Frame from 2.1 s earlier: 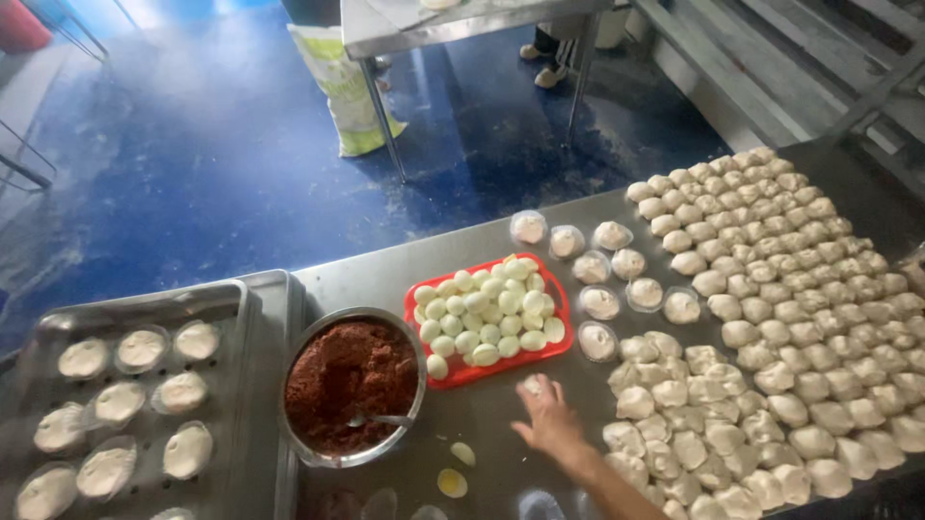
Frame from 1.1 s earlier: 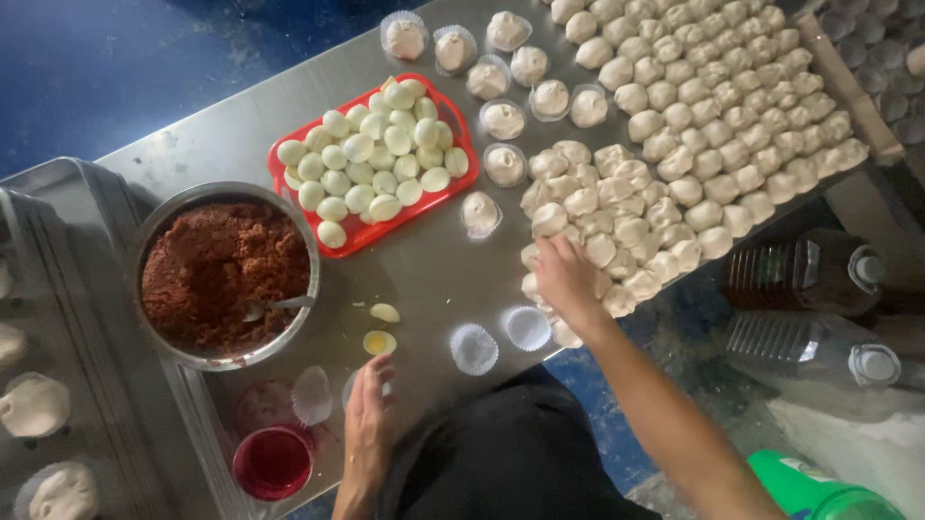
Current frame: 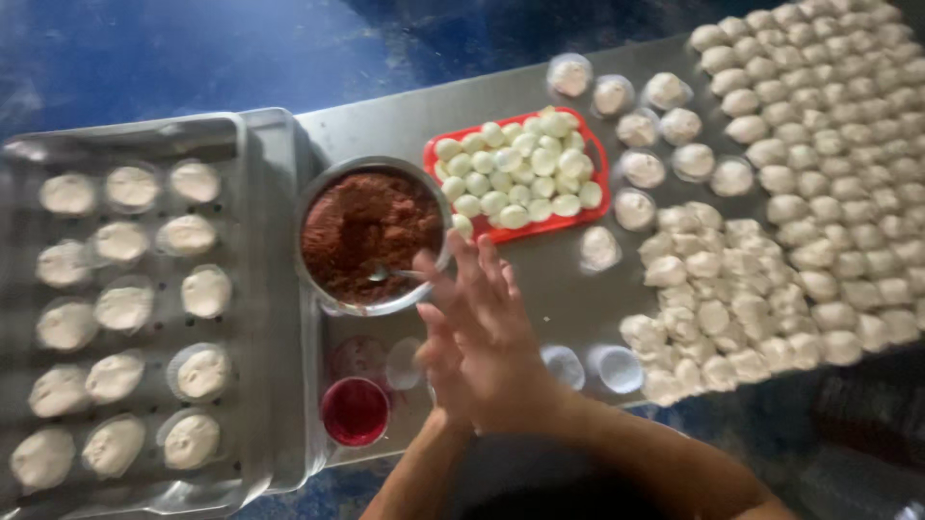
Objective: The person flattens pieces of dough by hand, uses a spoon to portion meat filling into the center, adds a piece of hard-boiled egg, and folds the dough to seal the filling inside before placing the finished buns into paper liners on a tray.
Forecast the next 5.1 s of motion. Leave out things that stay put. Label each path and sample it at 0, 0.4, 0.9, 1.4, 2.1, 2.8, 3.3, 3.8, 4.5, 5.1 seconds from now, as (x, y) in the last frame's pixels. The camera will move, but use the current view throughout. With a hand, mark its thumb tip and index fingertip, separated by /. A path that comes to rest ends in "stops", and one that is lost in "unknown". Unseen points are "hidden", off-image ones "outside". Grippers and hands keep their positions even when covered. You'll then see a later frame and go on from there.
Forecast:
white dough piece / bun: (519, 358) (435, 388) (413, 380) (369, 353) (366, 338) (334, 281) (346, 292) (349, 292) (337, 296) (364, 309)
metal spoon: (399, 273) (399, 273) (396, 277) (401, 239) (418, 281) (373, 264) (368, 268) (378, 256) (410, 267) (395, 247)
left hand: (408, 345)/(434, 264) (364, 325)/(409, 271) (400, 378)/(415, 364) (356, 350)/(370, 342) (354, 331)/(365, 323) (322, 275)/(327, 262) (334, 285)/(338, 273) (320, 291)/(342, 277) (330, 298)/(331, 279) (352, 305)/(359, 293)
right hand: (460, 331)/(456, 274) (442, 355)/(440, 281) (410, 290)/(416, 288) (413, 261)/(411, 252) (423, 275)/(415, 277) (412, 294)/(391, 267) (404, 296)/(387, 270) (408, 277)/(397, 256) (436, 274)/(425, 274) (422, 253)/(418, 230)

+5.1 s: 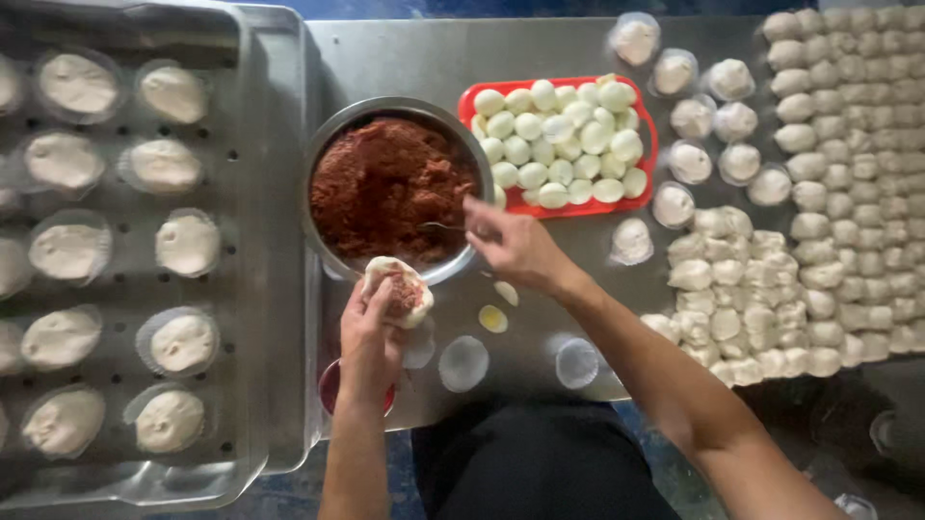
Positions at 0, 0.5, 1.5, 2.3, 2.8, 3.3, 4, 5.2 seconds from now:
white dough piece / bun: (397, 292) (447, 330) (478, 339) (484, 324) (498, 333) (506, 345) (510, 347) (499, 327)
small boiled egg wedge: (506, 292) (503, 287) (475, 328) (482, 315) (489, 319) hidden hidden hidden
left hand: (386, 288)/(390, 271) (445, 330)/(446, 312) (478, 333)/(482, 313) (494, 345)/(484, 305) (495, 348)/(492, 306) (507, 350)/(507, 319) (514, 359)/(514, 322) (480, 346)/(475, 297)
right hand: (478, 237)/(471, 207) (502, 298)/(510, 284) (517, 347)/(504, 324) (521, 335)/(518, 326) (532, 344)/(526, 323) (537, 351)/(532, 334) (525, 367)/(516, 343) (518, 349)/(512, 335)

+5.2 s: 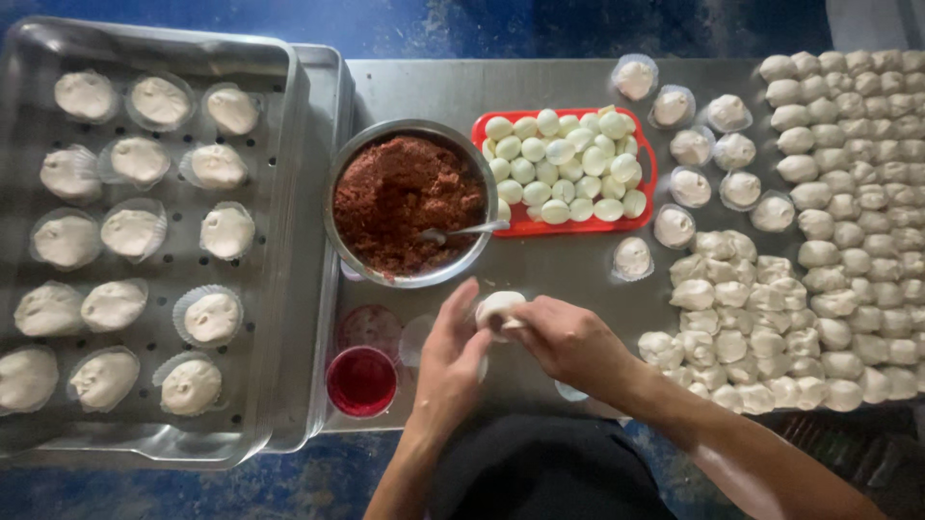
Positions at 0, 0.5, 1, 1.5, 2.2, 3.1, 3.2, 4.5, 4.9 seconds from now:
white dough piece / bun: (500, 312) (499, 310) (488, 341) (487, 324) (480, 330) (468, 395) (500, 353) (602, 264) (602, 264)
white dough piece / bun: hidden hidden hidden hidden hidden hidden hidden (584, 354) (527, 337)
left hand: (482, 330)/(481, 285) (464, 323)/(489, 298) (456, 348)/(491, 306) (429, 318)/(472, 288) (425, 327)/(480, 293) (422, 365)/(462, 354) (414, 368)/(447, 357) (534, 281)/(593, 268) (451, 273)/(522, 224)
right hand: (517, 332)/(511, 317) (510, 329)/(506, 311) (513, 346)/(507, 307) (518, 327)/(517, 315) (514, 336)/(501, 294) (488, 397)/(467, 362) (519, 364)/(517, 321) (588, 332)/(584, 315) (547, 269)/(576, 209)

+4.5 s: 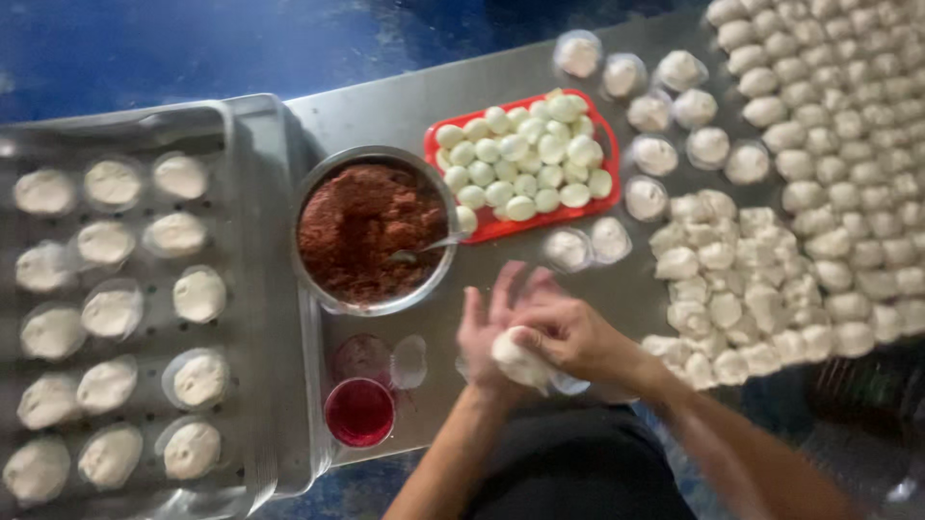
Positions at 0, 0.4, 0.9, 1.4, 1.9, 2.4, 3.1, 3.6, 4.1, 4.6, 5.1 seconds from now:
white dough piece / bun: (522, 357) (440, 359) (382, 430) (367, 372) (358, 351) (349, 343) (337, 275) (347, 312) (383, 354) (362, 362) (338, 330)
metal spoon: (428, 247) (428, 247) (428, 247) (396, 258) (398, 240) (413, 256) (380, 265) (401, 249) (399, 236) (383, 261) (340, 297)
left hand: (464, 292)/(523, 267) (363, 304)/(429, 242) (331, 376)/(334, 322) (373, 384)/(378, 362) (355, 346)/(368, 341) (329, 337)/(349, 326) (333, 273)/(334, 259) (326, 311)/(343, 295) (350, 355)/(374, 336) (347, 358)/(357, 344) (323, 326)/(328, 314)
right hand: (520, 335)/(516, 318) (431, 295)/(465, 223) (423, 405)/(420, 389) (400, 271)/(415, 254) (416, 264)/(405, 245) (417, 255)/(407, 255) (405, 290)/(388, 263) (434, 247)/(430, 224) (445, 291)/(445, 272) (406, 252)/(411, 238) (383, 308)/(370, 296)

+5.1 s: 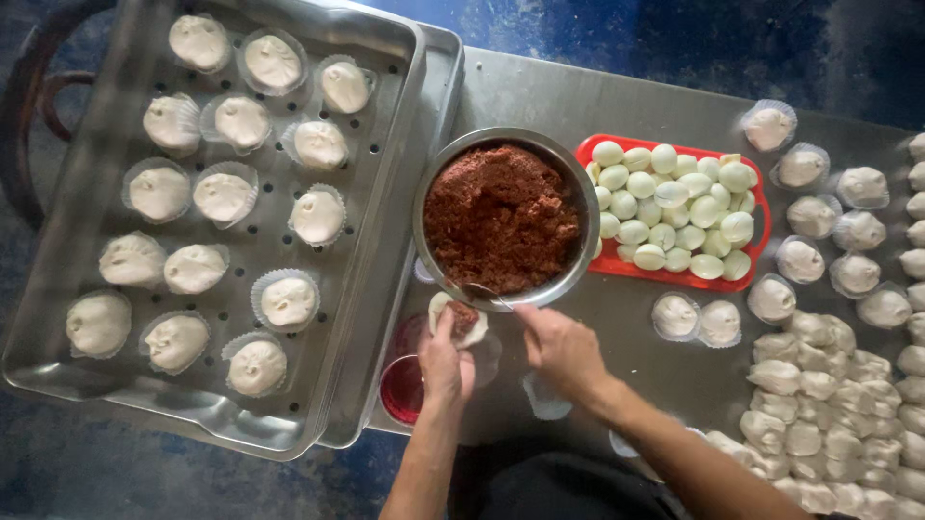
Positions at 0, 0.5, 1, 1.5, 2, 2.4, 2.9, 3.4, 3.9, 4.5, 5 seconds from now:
white dough piece / bun: (458, 319) (455, 319) (458, 339) (500, 372) (540, 367) (550, 367) (546, 355) (544, 362) (560, 376) (574, 393) (566, 374)
metal spoon: (491, 296) (481, 309) (538, 267) (550, 255) stops
left hand: (446, 310)/(452, 298) (437, 312)/(448, 300) (438, 340)/(454, 326) (494, 365)/(505, 354) (533, 358)/(549, 354) (563, 377)/(563, 354) (551, 375)/(553, 337) (562, 389)/(556, 351) (579, 401)/(578, 366) (592, 410)/(607, 382) (557, 384)/(567, 347)
right hand: (529, 324)/(516, 304) (507, 334)/(496, 309) (578, 282)/(579, 256) (555, 376)/(560, 356) (574, 377)/(574, 354) (588, 402)/(574, 382) (615, 378)/(617, 357) (594, 390)/(595, 371) (621, 410)/(627, 389) (619, 424)/(614, 409) (612, 412)/(620, 371)

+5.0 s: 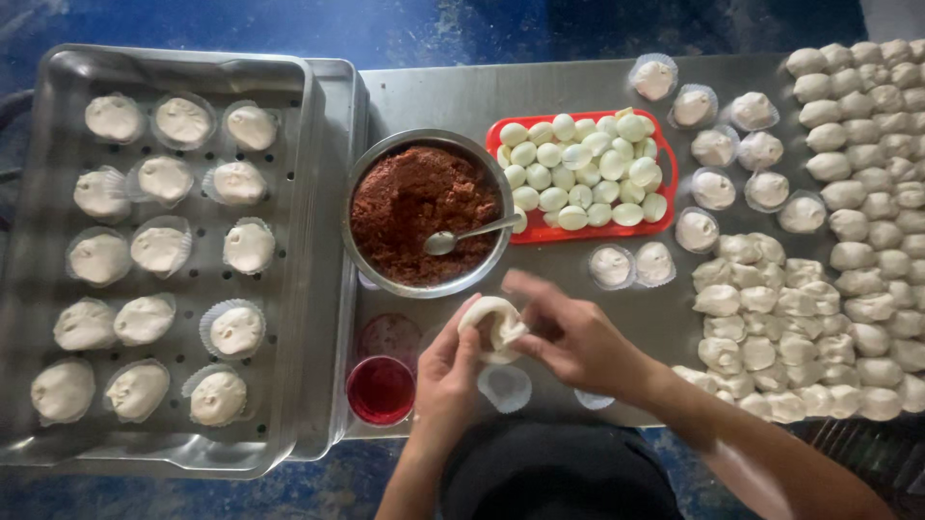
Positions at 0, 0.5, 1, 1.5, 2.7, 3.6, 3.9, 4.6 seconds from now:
white dough piece / bun: (493, 328) (502, 325) (487, 357) (489, 365) (559, 355) (695, 298) stops
white dough piece / bun: hidden hidden (720, 283) (720, 283) (720, 283) (720, 283) (713, 285) (613, 357)
white paper liner: (593, 397) hidden hidden hidden hidden (691, 301) stops
left hand: (470, 330)/(478, 299) (476, 327)/(488, 302) (479, 404)/(468, 321) (463, 382)/(499, 320) (498, 347)/(520, 313) (653, 493)/(669, 468) outside (549, 294)/(593, 256)
right hand: (518, 342)/(515, 303) (511, 335)/(506, 313) (510, 363)/(505, 338) (510, 373)/(504, 351) (552, 382)/(547, 320) (663, 301)/(689, 276) (696, 291)/(721, 268) (608, 313)/(620, 266)

